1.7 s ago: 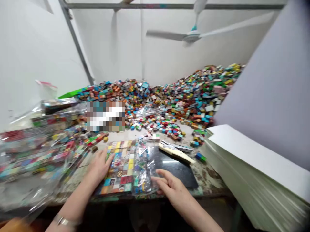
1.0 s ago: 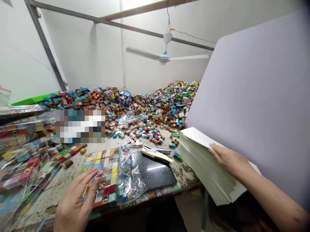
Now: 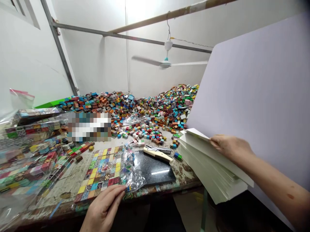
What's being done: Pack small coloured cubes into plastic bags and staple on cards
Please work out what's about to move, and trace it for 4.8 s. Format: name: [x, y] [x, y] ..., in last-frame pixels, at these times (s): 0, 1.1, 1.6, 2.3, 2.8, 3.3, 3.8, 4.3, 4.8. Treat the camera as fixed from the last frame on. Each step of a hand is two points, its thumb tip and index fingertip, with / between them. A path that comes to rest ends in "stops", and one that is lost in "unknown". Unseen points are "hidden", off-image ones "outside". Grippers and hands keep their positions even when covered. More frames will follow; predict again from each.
green printed header card: [218, 155] [131, 203] [105, 210] [120, 201] [128, 187] [130, 209] [134, 229] [138, 201] [150, 173]
left hand: [122, 197]/[126, 188] [127, 192]/[129, 171] [119, 192]/[123, 175] [130, 187]/[136, 175] [137, 194]/[144, 190] [114, 225]/[114, 222] [113, 207]/[112, 206] [119, 179]/[123, 175] [133, 188]/[135, 171]
right hand: [211, 142]/[215, 148] [139, 174]/[133, 172] [122, 180]/[121, 172] [136, 179]/[133, 175] [143, 178]/[139, 157] [149, 201]/[157, 202] [148, 212]/[157, 221] [152, 195]/[157, 205] [154, 166]/[152, 174]

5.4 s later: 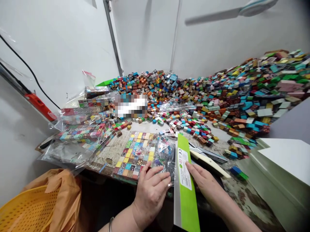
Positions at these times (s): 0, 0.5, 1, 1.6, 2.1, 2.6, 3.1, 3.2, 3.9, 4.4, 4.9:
clear plastic bag of coloured cubes: [144, 155] [144, 155] [144, 155] [152, 161] [152, 162] [154, 162] [155, 161] [156, 161] [158, 160] [163, 161] [163, 161]
green printed header card: [186, 182] [187, 182] [190, 177] [187, 171] [191, 175] [193, 174] [194, 175] [194, 176] [195, 176] [196, 177] [198, 178]
left hand: [168, 183]/[175, 180] [170, 186]/[173, 180] [176, 143]/[173, 141] [169, 129]/[169, 134] [165, 127]/[167, 133] [168, 137]/[166, 140] [168, 139]/[167, 140] [169, 138]/[167, 140] [172, 134]/[170, 139] [180, 142]/[180, 139] [173, 126]/[174, 129]
right hand: [186, 163]/[181, 170] [187, 166]/[182, 171] [191, 166]/[186, 175] [190, 165]/[186, 173] [193, 167]/[190, 178] [196, 167]/[191, 177] [197, 168]/[193, 179] [197, 168]/[192, 178] [199, 169]/[193, 178] [199, 169]/[195, 180] [203, 172]/[198, 181]

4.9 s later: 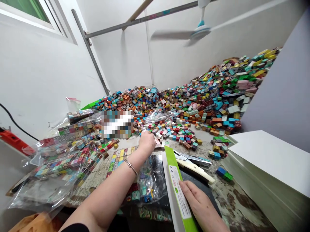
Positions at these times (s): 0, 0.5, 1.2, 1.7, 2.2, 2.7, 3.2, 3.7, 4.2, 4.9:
clear plastic bag of coloured cubes: [138, 177] [137, 175] [132, 171] [129, 174] [129, 175] [132, 176] [134, 175] [135, 175] [124, 180] [120, 184]
green printed header card: [178, 190] [178, 182] [170, 176] [153, 174] [151, 172] [153, 176] [155, 174] [157, 174] [154, 196] [136, 216]
left hand: [153, 138]/[155, 140] [150, 143]/[150, 147] [141, 139]/[141, 142] [139, 139]/[140, 141] [136, 136]/[140, 140] [143, 144]/[143, 144] [141, 140]/[143, 144] [141, 139]/[141, 140] outside outside
right hand: [180, 182]/[180, 195] [176, 166]/[180, 176] [168, 165]/[170, 175] [152, 161]/[157, 169] [149, 161]/[154, 167] [146, 158]/[149, 162] [144, 149]/[145, 149] [145, 150]/[146, 147] [149, 160]/[151, 157] [152, 174]/[153, 174]

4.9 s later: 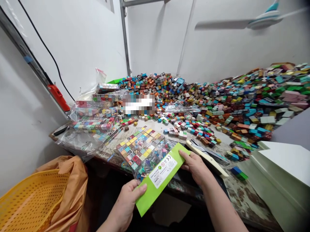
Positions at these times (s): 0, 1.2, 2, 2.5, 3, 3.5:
clear plastic bag of coloured cubes: [144, 152] [143, 148] [142, 148] [139, 148] stops
green printed header card: [161, 177] [158, 171] [154, 170] [143, 175] stops
left hand: [147, 185]/[149, 187] [144, 177]/[144, 176] [125, 189]/[138, 183] [140, 173]/[136, 168] [145, 172]/[143, 169] [144, 171]/[142, 169]
right hand: [178, 151]/[176, 152] [174, 151]/[176, 151] [171, 151]/[173, 151] [166, 159]/[170, 162] stops

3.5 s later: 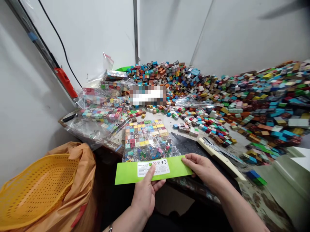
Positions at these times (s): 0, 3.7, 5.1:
green printed header card: [154, 169] [152, 169] [199, 185]
cream stapler: [221, 159] [211, 161] [216, 166]
left hand: [155, 166]/[152, 163] [159, 166]/[158, 163] [178, 215]/[178, 212]
right hand: [181, 158]/[181, 162] [213, 166]/[219, 156] [200, 191]/[189, 179]

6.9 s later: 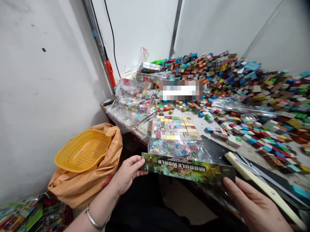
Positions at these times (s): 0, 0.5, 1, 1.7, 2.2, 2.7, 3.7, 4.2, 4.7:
green printed header card: [186, 171] [185, 163] [181, 162] stops
cream stapler: [259, 184] [259, 184] [259, 184] [259, 184] [259, 184] [251, 170] [281, 190] [254, 173] [255, 207]
left hand: [145, 160]/[146, 163] [155, 155]/[148, 155] [162, 155]/[161, 155] [162, 154]/[161, 154] [164, 155]/[163, 154] stops
right hand: [223, 181]/[217, 173] [219, 162]/[218, 161] [211, 154]/[215, 148] [214, 153]/[215, 153] [214, 153]/[215, 152] [234, 156]/[233, 152] [219, 163]/[223, 148] [256, 179]/[261, 166] [254, 223]/[240, 218]

